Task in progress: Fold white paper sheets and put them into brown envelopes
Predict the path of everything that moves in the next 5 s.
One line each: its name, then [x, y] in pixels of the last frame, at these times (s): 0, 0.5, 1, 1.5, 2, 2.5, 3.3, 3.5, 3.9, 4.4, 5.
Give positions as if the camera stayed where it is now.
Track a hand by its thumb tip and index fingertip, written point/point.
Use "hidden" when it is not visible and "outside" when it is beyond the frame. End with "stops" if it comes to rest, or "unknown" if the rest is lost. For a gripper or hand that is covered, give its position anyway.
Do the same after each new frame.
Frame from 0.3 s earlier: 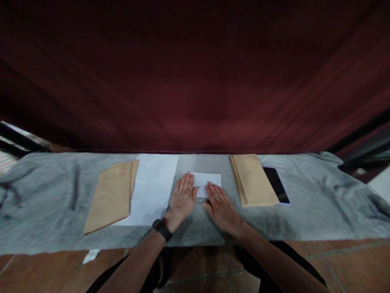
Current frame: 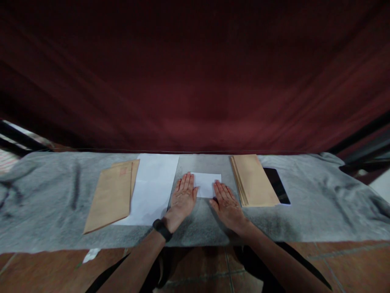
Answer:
folded white paper sheet: [204, 186] [204, 184] [204, 185] [205, 184] [204, 183] [205, 184] [204, 185] [204, 185] [204, 185] [205, 185] [213, 172]
left hand: [196, 189]/[192, 176] [219, 211]/[216, 190] [209, 208]/[204, 187] [205, 205]/[199, 187] [215, 197]/[213, 183] [210, 188]/[205, 176] [200, 188]/[202, 176] [198, 188]/[196, 176] [192, 188]/[190, 176] [190, 186]/[187, 174] [200, 182]/[195, 173]
right hand: [212, 201]/[213, 185] [215, 200]/[213, 186] [216, 199]/[217, 184] [212, 201]/[212, 186] [208, 209]/[205, 196] [215, 198]/[213, 185] [206, 189]/[207, 177] [208, 188]/[212, 176] [213, 188]/[218, 175] [214, 188]/[218, 175] [221, 175]/[213, 173]

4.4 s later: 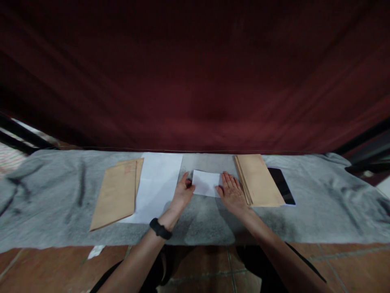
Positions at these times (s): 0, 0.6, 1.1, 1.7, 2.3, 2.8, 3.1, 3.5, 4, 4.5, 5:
folded white paper sheet: [208, 184] [218, 172] [212, 185] stops
left hand: [194, 185]/[191, 173] [204, 181]/[199, 172] [198, 186]/[196, 169] [194, 180]/[196, 164] [221, 203]/[214, 183] [212, 204]/[204, 184] [206, 201]/[201, 184] [203, 200]/[200, 184] [209, 194]/[207, 181] [209, 193]/[211, 179] [207, 191]/[210, 176]
right hand: [217, 187]/[221, 175] [226, 174]/[217, 172] [227, 180]/[227, 179] [224, 189]/[226, 178] [214, 199]/[209, 186] [217, 195]/[219, 180] [219, 195]/[223, 181] [218, 196]/[224, 181] [220, 193]/[222, 181] [216, 184]/[214, 175] [209, 186]/[208, 176]

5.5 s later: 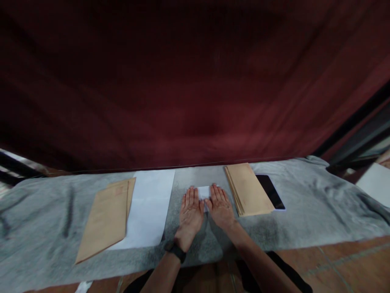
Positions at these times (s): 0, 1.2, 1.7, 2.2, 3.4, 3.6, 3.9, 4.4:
left hand: [200, 203]/[196, 190] [197, 202]/[191, 191] [195, 203]/[190, 190] [207, 209]/[204, 194] [202, 210]/[204, 195] [203, 209]/[204, 193] [201, 204]/[202, 191] [200, 203]/[196, 190]
right hand: [208, 200]/[211, 188] [214, 203]/[217, 188] [206, 213]/[207, 197] [216, 209]/[214, 196] [203, 202]/[199, 193] [203, 199]/[200, 190] [204, 199]/[204, 189] [208, 202]/[212, 189]

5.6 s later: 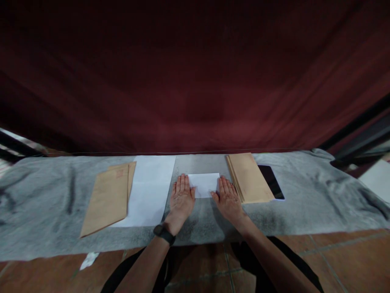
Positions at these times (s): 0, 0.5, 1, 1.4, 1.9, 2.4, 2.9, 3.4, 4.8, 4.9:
left hand: [192, 189]/[186, 178] [190, 187]/[190, 177] [189, 191]/[187, 176] [194, 188]/[190, 177] [199, 183]/[198, 178] [192, 184]/[194, 187] [191, 189]/[194, 188] [191, 191]/[191, 192] [204, 192]/[196, 179] [205, 192]/[196, 179]
right hand: [213, 193]/[220, 179] [214, 193]/[220, 179] [214, 193]/[219, 179] [211, 197]/[205, 184] [215, 186]/[212, 187] [222, 181]/[221, 172] [205, 197]/[203, 183] [206, 199]/[208, 184] [212, 202]/[218, 185] [212, 202]/[218, 186]

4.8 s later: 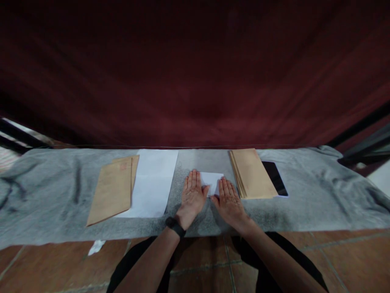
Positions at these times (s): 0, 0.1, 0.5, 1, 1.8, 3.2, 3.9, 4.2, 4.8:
left hand: [207, 186]/[198, 174] [208, 187]/[198, 174] [210, 189]/[200, 174] [208, 188]/[199, 174] [201, 186]/[194, 174] [202, 194]/[198, 180] [200, 190]/[197, 176] [215, 190]/[214, 178] [204, 183]/[201, 171]
right hand: [214, 196]/[220, 180] [214, 197]/[221, 181] [214, 198]/[222, 182] [216, 197]/[223, 183] [209, 202]/[216, 185] [217, 195]/[219, 182] [209, 202]/[215, 186] [215, 200]/[213, 188] [218, 190]/[218, 179]

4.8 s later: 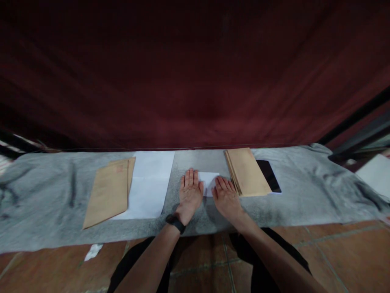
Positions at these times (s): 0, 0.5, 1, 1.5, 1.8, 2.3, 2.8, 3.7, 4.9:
left hand: [200, 183]/[197, 171] [197, 183]/[193, 172] [189, 182]/[188, 170] [189, 182]/[187, 170] [186, 179]/[190, 172] [191, 179]/[189, 184] [188, 182]/[189, 183] [188, 181]/[186, 180] [201, 187]/[193, 175]
right hand: [214, 189]/[214, 179] [210, 186]/[215, 174] [210, 187]/[217, 174] [207, 190]/[213, 175] [216, 183]/[213, 176] [218, 177]/[219, 174] [199, 194]/[199, 180] [210, 191]/[214, 178] [211, 192]/[216, 179]

